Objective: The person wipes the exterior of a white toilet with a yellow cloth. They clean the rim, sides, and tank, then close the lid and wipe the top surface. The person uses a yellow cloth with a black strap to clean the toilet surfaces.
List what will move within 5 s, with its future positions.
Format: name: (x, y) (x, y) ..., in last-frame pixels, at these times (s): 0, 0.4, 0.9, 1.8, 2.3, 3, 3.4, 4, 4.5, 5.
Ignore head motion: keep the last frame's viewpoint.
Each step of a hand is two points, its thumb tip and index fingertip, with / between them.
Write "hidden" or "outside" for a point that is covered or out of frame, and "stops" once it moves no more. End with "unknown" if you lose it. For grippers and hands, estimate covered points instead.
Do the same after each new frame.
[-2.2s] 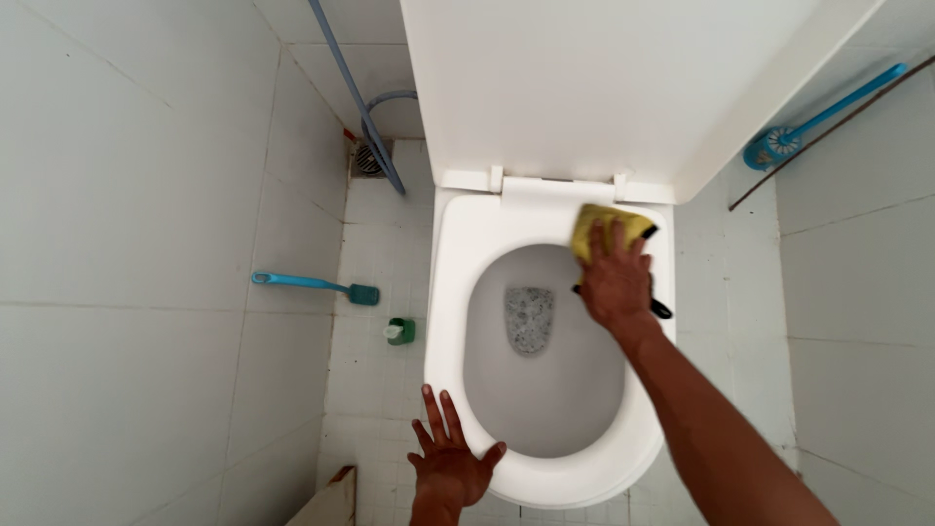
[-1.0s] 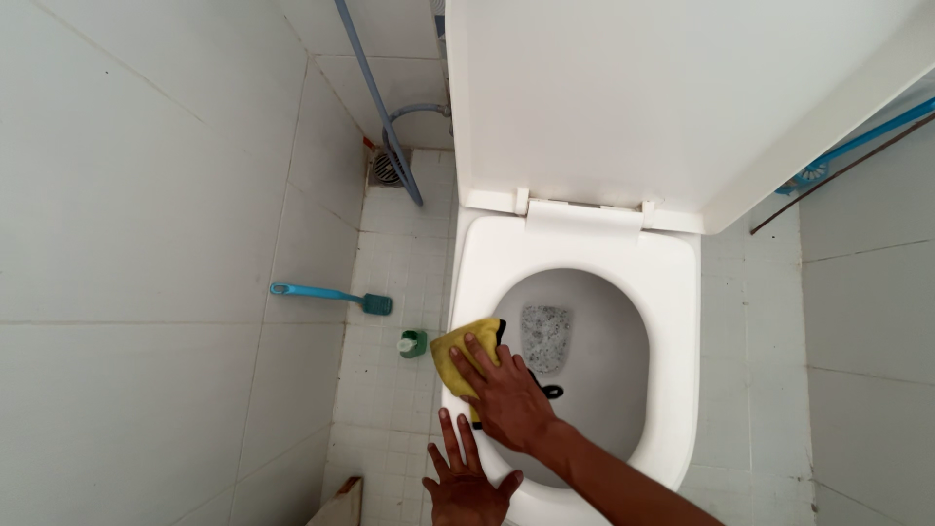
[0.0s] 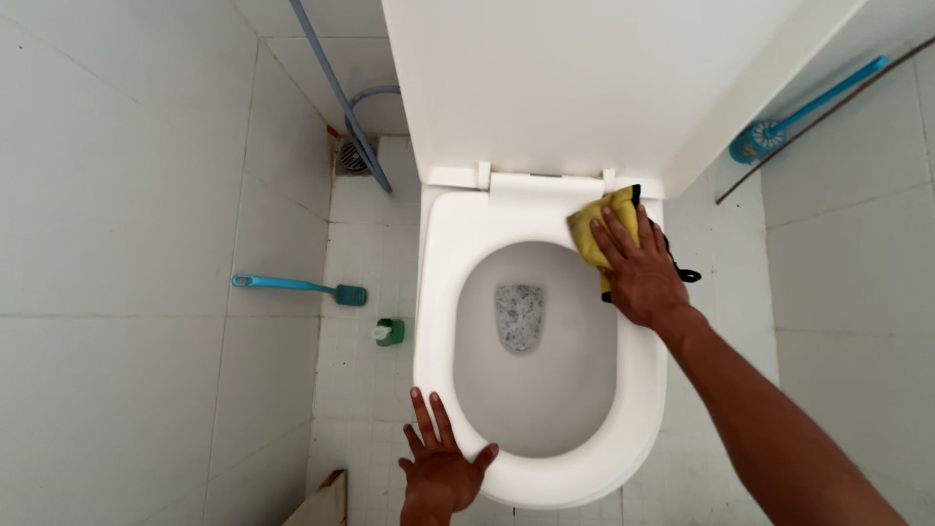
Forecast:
yellow cloth with black strap: (606, 229) (622, 358) (619, 408) (623, 224) (630, 371) (496, 458) (498, 461) (628, 321) (587, 226) (439, 252)
left hand: (495, 442)/(430, 396) (493, 440)/(427, 393) (493, 441)/(428, 392) (494, 438)/(427, 390) (490, 443)/(424, 393) (449, 435)/(422, 399) (452, 444)/(420, 395) (453, 464)/(418, 392) (462, 462)/(423, 389) (465, 458)/(423, 385)
right hand: (604, 274)/(594, 223) (613, 395)/(602, 346) (606, 444)/(610, 396) (596, 263)/(609, 214) (610, 406)/(615, 361) (480, 502)/(485, 450) (492, 517)/(486, 462) (607, 355)/(616, 308) (563, 256)/(574, 208) (432, 287)/(419, 239)

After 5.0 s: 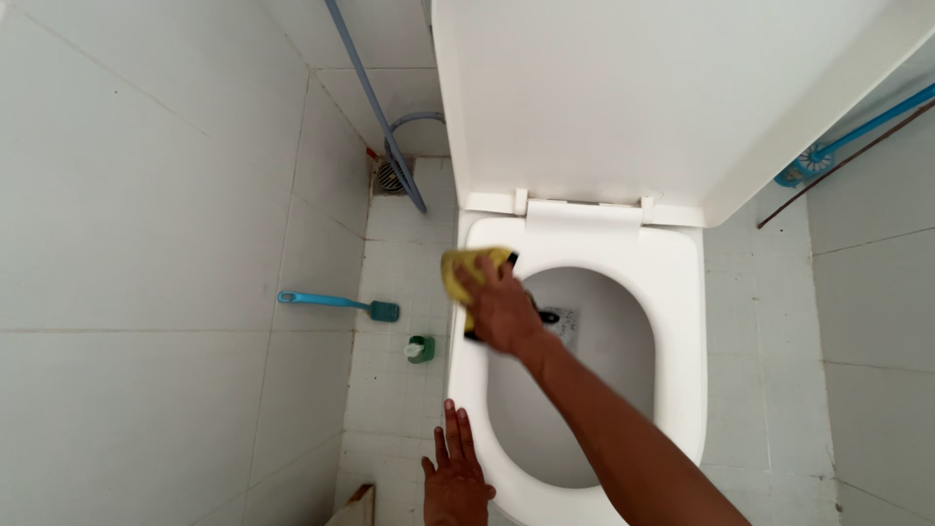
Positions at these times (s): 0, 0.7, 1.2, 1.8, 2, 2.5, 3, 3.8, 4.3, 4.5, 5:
yellow cloth with black strap: (478, 279) (475, 280) (594, 249) (669, 407) (655, 465) (523, 497) (461, 444) (675, 436) (669, 282) (663, 257) (568, 244)
left hand: (497, 488)/(457, 411) (497, 495)/(457, 417) (498, 497)/(457, 417) (485, 491)/(452, 413) (486, 488)/(452, 412) (441, 456)/(432, 421) (434, 474)/(428, 451) (490, 501)/(455, 416) (492, 488)/(456, 406) stops
right hand: (470, 313)/(459, 266) (460, 311)/(456, 273) (583, 284)/(576, 236) (647, 439)/(647, 387) (627, 496)/(634, 440) outside/(510, 482) (456, 505)/(447, 442) (650, 464)/(664, 419) (639, 311)/(658, 266) (632, 284)/(651, 240) (557, 279)/(553, 231)

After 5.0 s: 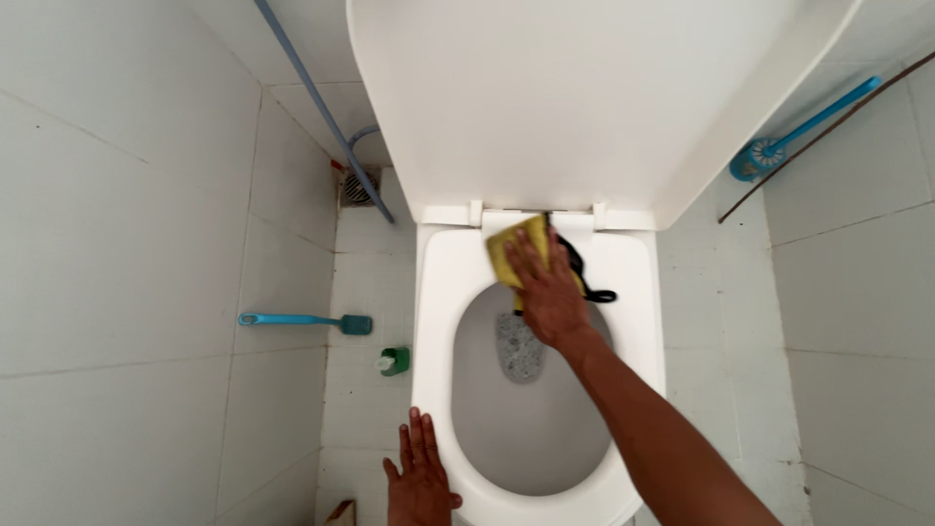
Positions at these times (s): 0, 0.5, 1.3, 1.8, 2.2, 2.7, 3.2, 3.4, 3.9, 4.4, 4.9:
yellow cloth with black strap: (523, 253) (425, 278) (425, 456) outside (606, 493) outside outside outside hidden hidden hidden
left hand: (464, 500)/(422, 417) (460, 501)/(422, 420) outside/(404, 497) outside outside outside outside unknown
right hand: (515, 288)/(507, 241) (418, 315)/(406, 272) (419, 508)/(413, 446) outside/(526, 522) outside/(587, 481) outside outside outside unknown

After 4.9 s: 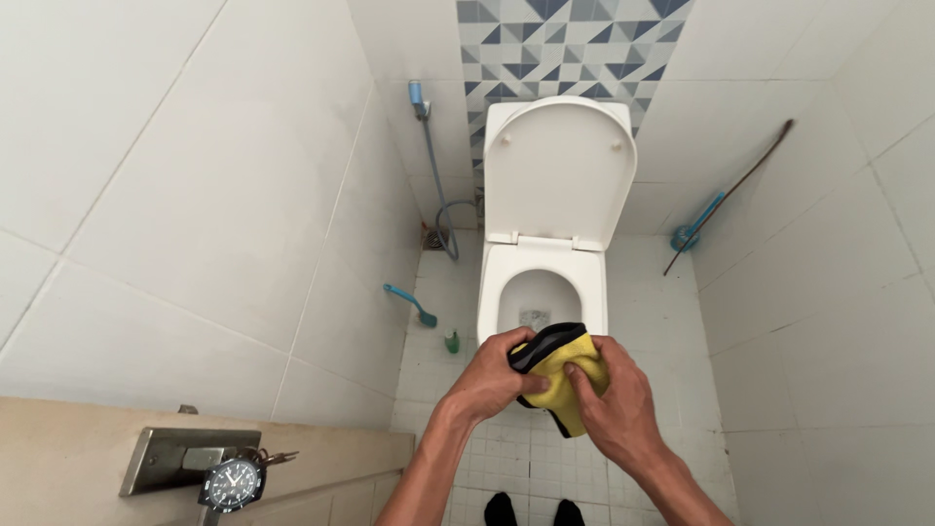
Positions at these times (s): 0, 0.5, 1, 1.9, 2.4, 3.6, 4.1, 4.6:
yellow cloth with black strap: (560, 371) (570, 353) (596, 356) (632, 336) (602, 333) (586, 272) (557, 247) (526, 245)
left hand: (551, 386)/(547, 360) (549, 355)/(550, 343) (592, 405)/(608, 375) (497, 380)/(491, 386) (492, 381)/(483, 366) (494, 368)/(484, 327) (484, 359)/(479, 330) (486, 359)/(481, 327)
right hand: (572, 366)/(578, 348) (600, 360)/(620, 336) (625, 338)/(590, 336) (623, 330)/(626, 336) (598, 348)/(611, 330) (578, 294)/(584, 265) (553, 267)/(551, 243) (530, 266)/(518, 242)

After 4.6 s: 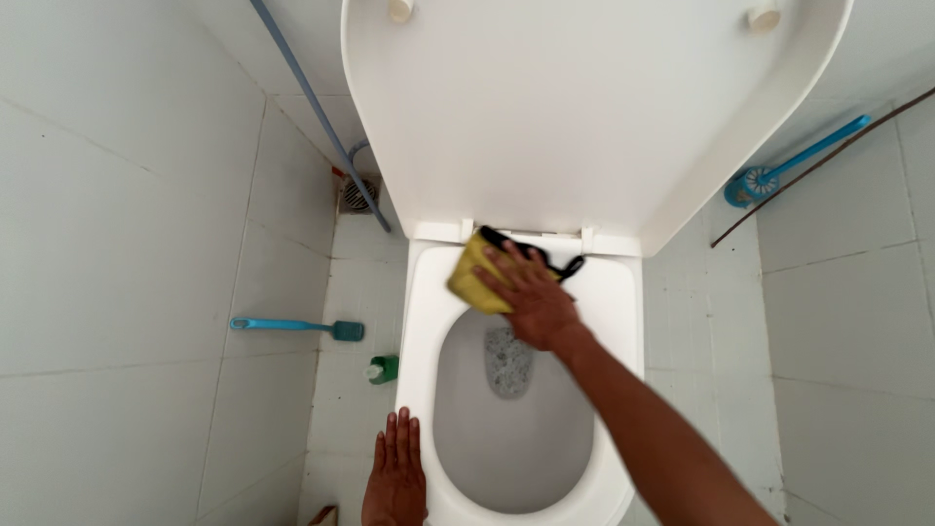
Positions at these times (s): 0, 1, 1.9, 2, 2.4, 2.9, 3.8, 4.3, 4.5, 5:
yellow cloth with black strap: (488, 272) (589, 473) (698, 262) (724, 203) (735, 67) (745, 122) (792, 416) (650, 229) (715, 227) (775, 267)
white toilet lid: (570, 95) (570, 95) (570, 95) (570, 95) (558, 76) (558, 103) (568, 228) (564, 246) (566, 240) (593, 252)
left hand: (418, 484)/(409, 420) (418, 508)/(412, 422) (420, 472)/(413, 451) (426, 456)/(419, 452) (412, 390)/(404, 384) (412, 324)/(409, 295) (499, 232)/(450, 152) (494, 255)/(452, 180) (490, 255)/(452, 183) (482, 274)/(457, 196)
right hand: (495, 311)/(472, 267) outside/(580, 462) (713, 281)/(766, 186) (744, 244)/(806, 117) (756, 96)/outside (778, 168)/outside (813, 441)/(859, 341) (574, 325)/(665, 180) (654, 306)/(751, 174) (806, 255)/(738, 280)

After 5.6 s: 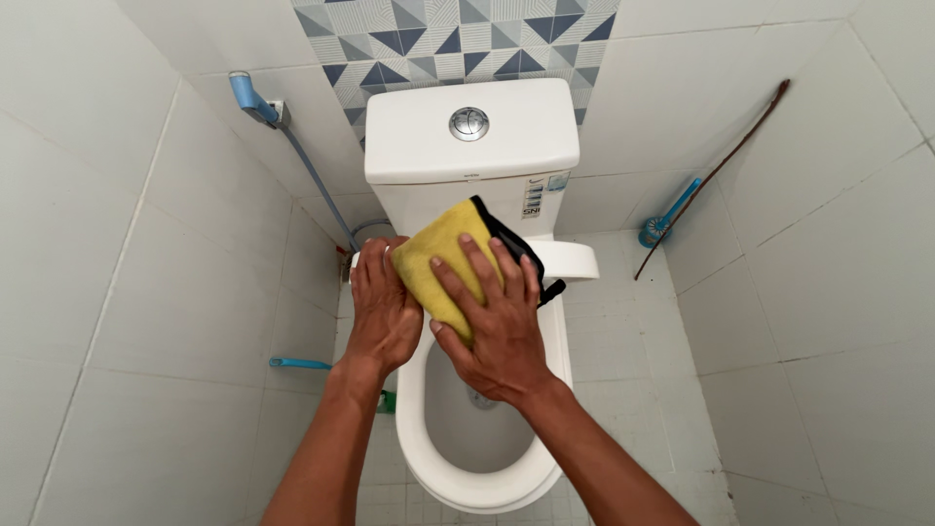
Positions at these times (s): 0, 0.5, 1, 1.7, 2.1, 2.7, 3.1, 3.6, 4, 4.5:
yellow cloth with black strap: (460, 260) (580, 261) (598, 261) (447, 223) (447, 240) (368, 273) (383, 251) (385, 250) (360, 269) (375, 315)
white toilet lid: (479, 264) (472, 262) (476, 266) (458, 259) (458, 259) (433, 248) (441, 246) (459, 250) (454, 257) (466, 317)
left hand: (413, 275)/(411, 241) (420, 266)/(410, 240) (416, 269)/(406, 242) (468, 245)/(442, 202) (499, 235)/(456, 202) (340, 242)/(352, 243) (384, 235)/(359, 226) (390, 234)/(370, 220) (349, 252)/(355, 249) (401, 313)/(361, 290)
right hand: (442, 321)/(444, 259) (586, 271)/(594, 244) (605, 263)/(598, 261) (478, 246)/(482, 190) (553, 198)/(539, 163) (492, 227)/(504, 186) (495, 223)/(506, 187) (493, 230)/(503, 198) (484, 269)/(510, 222) (482, 376)/(497, 320)

